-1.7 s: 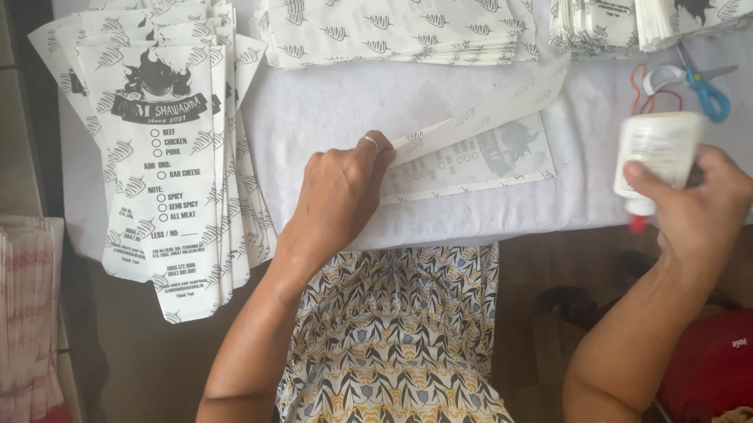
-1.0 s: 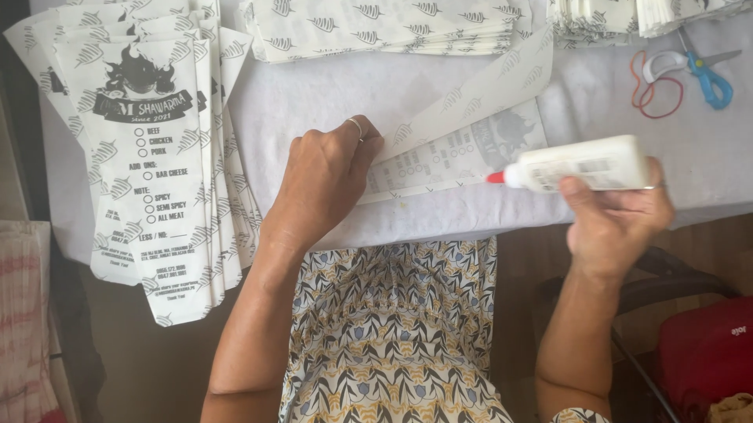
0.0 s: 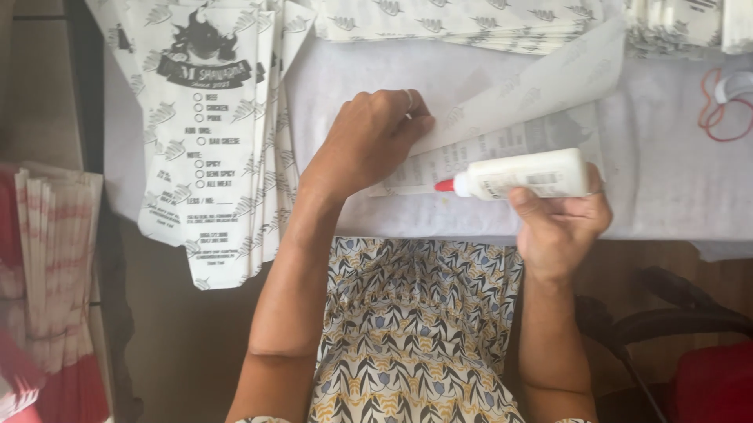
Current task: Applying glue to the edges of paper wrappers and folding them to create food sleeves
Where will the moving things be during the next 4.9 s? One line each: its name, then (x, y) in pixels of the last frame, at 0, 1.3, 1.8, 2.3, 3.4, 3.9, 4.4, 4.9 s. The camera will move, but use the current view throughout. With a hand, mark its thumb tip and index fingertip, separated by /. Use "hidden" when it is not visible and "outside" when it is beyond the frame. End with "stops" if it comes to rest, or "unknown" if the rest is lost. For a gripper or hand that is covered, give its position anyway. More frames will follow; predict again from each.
white glue bottle with red nozzle: (521, 176) (684, 159) stops
printed paper shawarma wrapper: (494, 139) (488, 149) (515, 216) (530, 245) (466, 153) stops
left hand: (423, 120)/(416, 131) (458, 190)/(454, 172) (470, 213)/(469, 205) (470, 231)/(476, 215) (381, 190)/(413, 171) (375, 188)/(405, 180) (444, 245)/(447, 184) (439, 248)/(452, 187)
right hand: (514, 189)/(552, 168) (581, 170)/(570, 171) (621, 205)/(635, 197) (641, 210)/(642, 211) (541, 188)/(537, 188) (541, 188)/(539, 190) (513, 186)/(499, 165) (532, 161)/(551, 105)

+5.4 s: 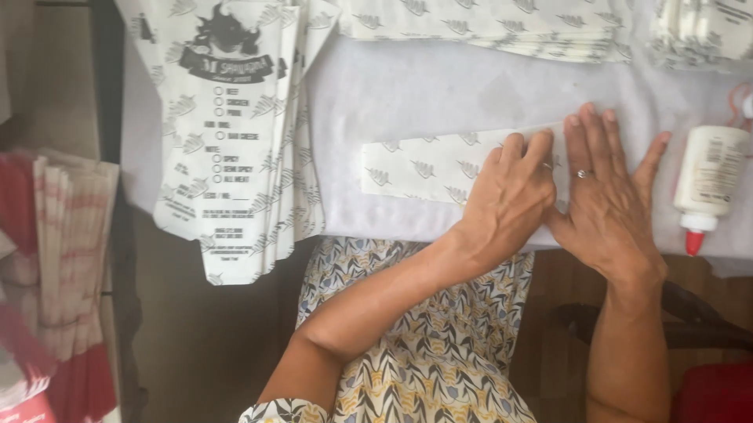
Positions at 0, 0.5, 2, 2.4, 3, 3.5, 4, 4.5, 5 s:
white glue bottle with red nozzle: (711, 179) (711, 179) (711, 179) (711, 179) (721, 218) (610, 197) outside (671, 208) (481, 184)
printed paper shawarma wrapper: (468, 167) (475, 171) (231, 107) (240, 129) stops
printed paper shawarma wrapper: hidden hidden (509, 130) (524, 158) (513, 148) (516, 155) (521, 157) (518, 160) (530, 143)
left hand: (534, 173)/(538, 171) (364, 189)/(366, 140) (213, 162)/(164, 120) (455, 195)/(471, 163) (450, 179)/(455, 175) (447, 149)/(442, 150) (444, 151)/(439, 148) (444, 150)/(438, 150) (439, 148)/(436, 140)
right hand: (541, 200)/(572, 120) (521, 208)/(578, 116) (565, 157)/(549, 149) (703, 188)/outside (696, 227)/outside (589, 203)/(640, 199) (732, 220)/outside (657, 214)/(702, 204) (466, 200)/(502, 177)

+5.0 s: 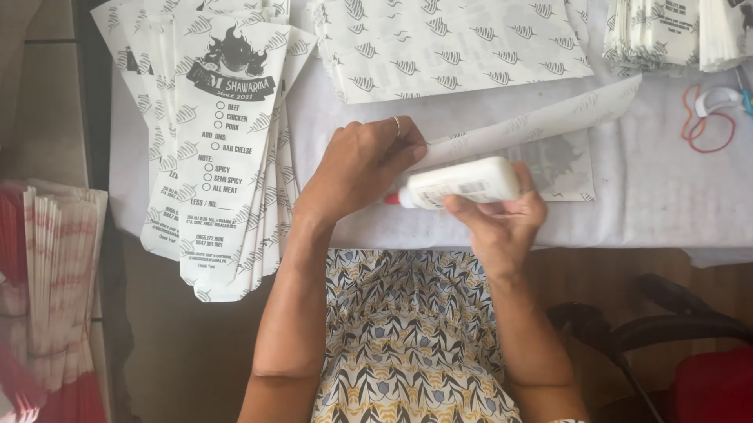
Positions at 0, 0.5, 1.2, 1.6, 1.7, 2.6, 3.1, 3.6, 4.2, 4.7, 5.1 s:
white glue bottle with red nozzle: (459, 184) (685, 167) (663, 169) stops
printed paper shawarma wrapper: (500, 143) (486, 154) (479, 150) (479, 150) (478, 151) (475, 158) (473, 151) (476, 165) (470, 161) stops
left hand: (416, 152)/(414, 145) (413, 179)/(422, 185) (404, 181)/(421, 184) (409, 183)/(420, 184) (406, 195)/(418, 186) (423, 206)/(421, 185) (489, 163)/(492, 155) (387, 200)/(375, 157) (357, 193)/(380, 193) (353, 197)/(374, 192) (357, 201)/(378, 191)
right hand: (447, 201)/(479, 176) (694, 166)/(728, 148) (560, 187)/(556, 189) (559, 186)/(555, 190) (560, 186)/(554, 190) (502, 196)/(516, 153) (516, 201)/(529, 124) (517, 203)/(545, 117) stops

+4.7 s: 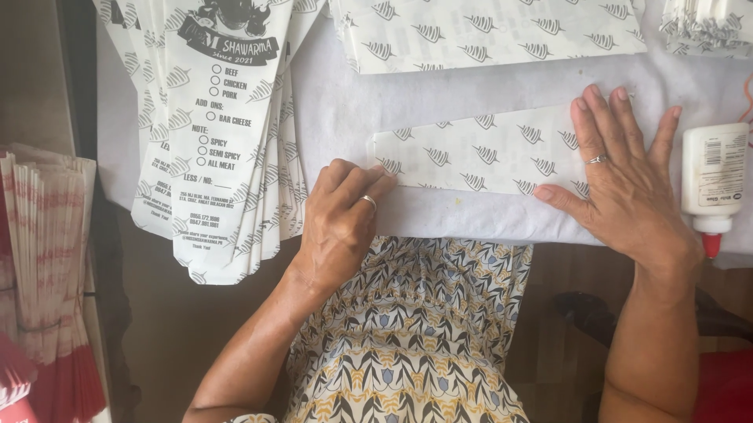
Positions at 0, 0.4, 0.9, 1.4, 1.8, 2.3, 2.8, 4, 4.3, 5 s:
white glue bottle with red nozzle: (714, 176) (714, 176) (714, 176) (714, 176) (714, 176) (714, 176) (714, 176) (714, 176) (714, 186) (655, 210)
printed paper shawarma wrapper: (494, 150) (494, 151) (495, 152) (494, 154) (503, 152) (509, 152) (507, 152) (511, 157) stops
left hand: (361, 184)/(384, 179) (366, 189)/(389, 179) (427, 173)/(431, 171) (428, 193)/(453, 135) (466, 221)/(461, 153) (481, 246)/(465, 155) (482, 249)/(457, 157) (439, 199)/(444, 167) (426, 185)/(449, 168) (433, 147)/(419, 154)
right hand: (540, 195)/(579, 100) (540, 196)/(579, 101) (543, 195)/(576, 101) (539, 196)/(586, 101) (559, 185)/(609, 84) (574, 172)/(650, 82) (595, 243)/(656, 174) (660, 189)/(659, 157) (706, 209)/(735, 185) (620, 218)/(662, 195)

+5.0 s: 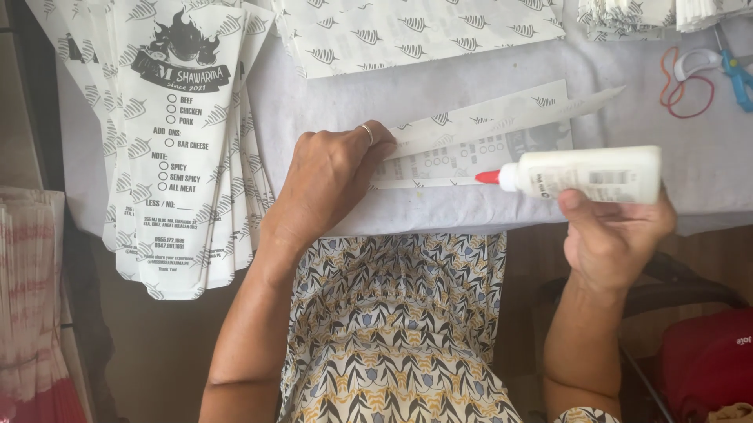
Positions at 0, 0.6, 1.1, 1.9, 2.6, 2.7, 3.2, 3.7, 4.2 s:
white glue bottle with red nozzle: (582, 175) (664, 178) (684, 178) (388, 184) (637, 153) (628, 148) stops
left hand: (386, 143)/(375, 152) (388, 139)/(375, 149) (390, 136)/(378, 147) (386, 126)/(349, 144) (413, 208)/(417, 156) (421, 211)/(425, 162) (425, 203)/(419, 158) (412, 175)/(406, 152) (445, 186)/(446, 174)
right hand: (566, 191)/(600, 165) (638, 184)/(687, 174) (656, 184)/(705, 180) (421, 192)/(441, 164) (668, 148)/(699, 119) (590, 163)/(582, 147) (485, 210)/(486, 172) (479, 185)/(487, 165) (475, 173)/(490, 102)

